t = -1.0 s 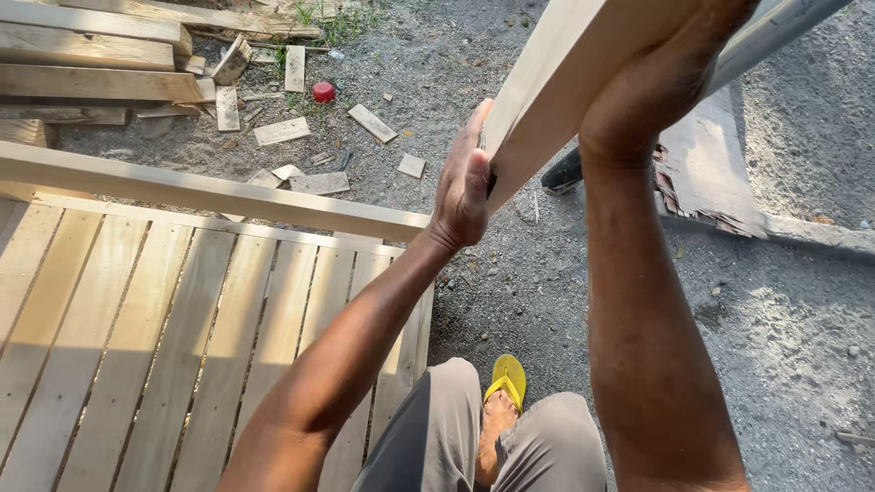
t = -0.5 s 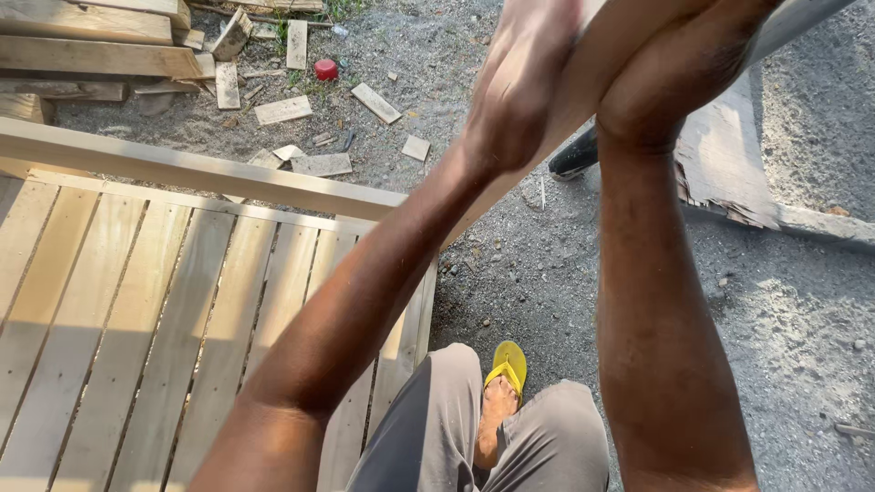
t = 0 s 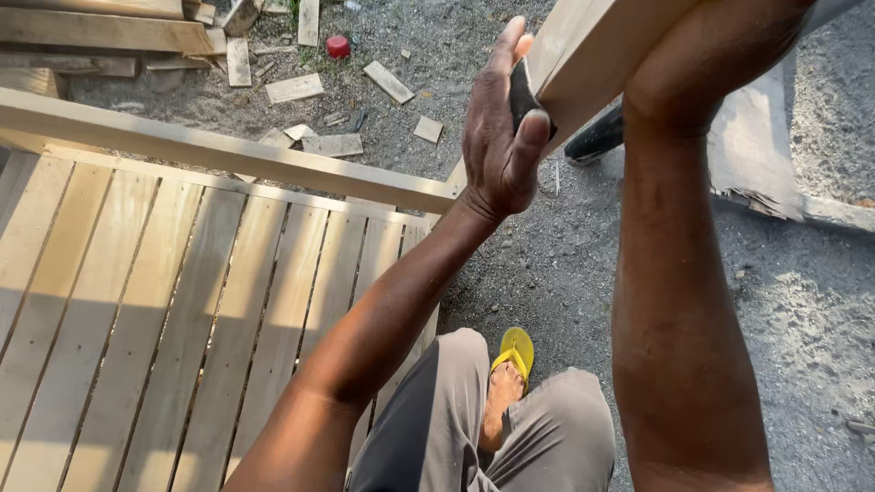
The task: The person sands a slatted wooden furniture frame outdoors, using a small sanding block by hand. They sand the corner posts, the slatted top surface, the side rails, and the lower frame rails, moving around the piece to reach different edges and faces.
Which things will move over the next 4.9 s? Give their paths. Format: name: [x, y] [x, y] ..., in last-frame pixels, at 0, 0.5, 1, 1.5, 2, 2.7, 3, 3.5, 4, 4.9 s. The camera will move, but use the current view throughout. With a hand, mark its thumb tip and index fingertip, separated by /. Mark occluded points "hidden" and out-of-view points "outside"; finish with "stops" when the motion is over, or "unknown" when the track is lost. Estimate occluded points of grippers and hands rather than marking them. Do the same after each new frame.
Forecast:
small dark sanding block: [526, 100] [420, 231] [386, 261] [381, 239] [386, 243] [292, 194] [374, 212] [417, 217] [354, 240] [227, 183]
left hand: [526, 134]/[500, 54] [419, 215]/[410, 186] [333, 260]/[348, 256] [262, 283]/[218, 244] [266, 288]/[223, 252] [269, 288]/[248, 247] [274, 294]/[259, 252] [274, 291]/[265, 251] [272, 289]/[261, 248] [277, 290]/[248, 242]

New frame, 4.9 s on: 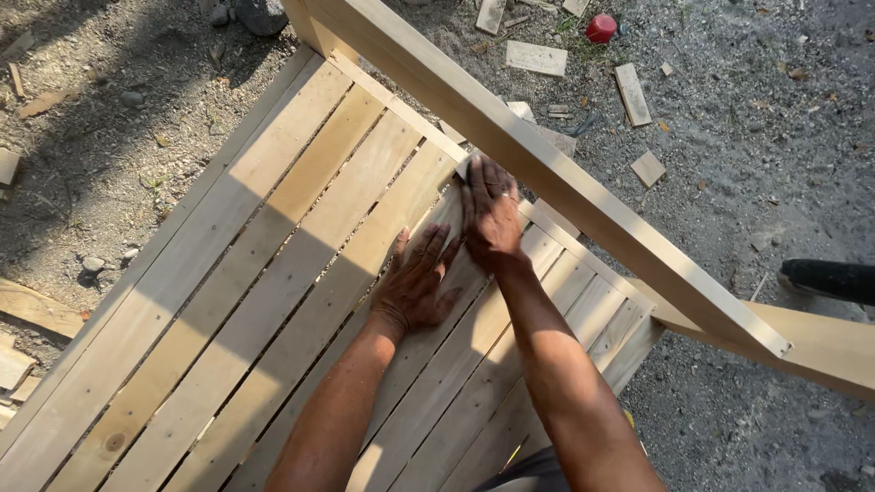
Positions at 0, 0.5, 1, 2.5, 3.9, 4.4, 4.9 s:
small dark sanding block: [470, 169] [457, 153] [550, 238] [404, 111] [435, 119] [379, 96] [399, 115]
left hand: [456, 295]/[455, 236] [457, 296]/[455, 238] [403, 235]/[360, 177] [386, 239]/[346, 175] [390, 235]/[349, 174] stops
right hand: [472, 192]/[482, 160] [461, 171]/[462, 137] [543, 255]/[548, 224] [404, 126]/[408, 93] [435, 128]/[442, 109] [381, 90]/[397, 86] [399, 107]/[416, 86]

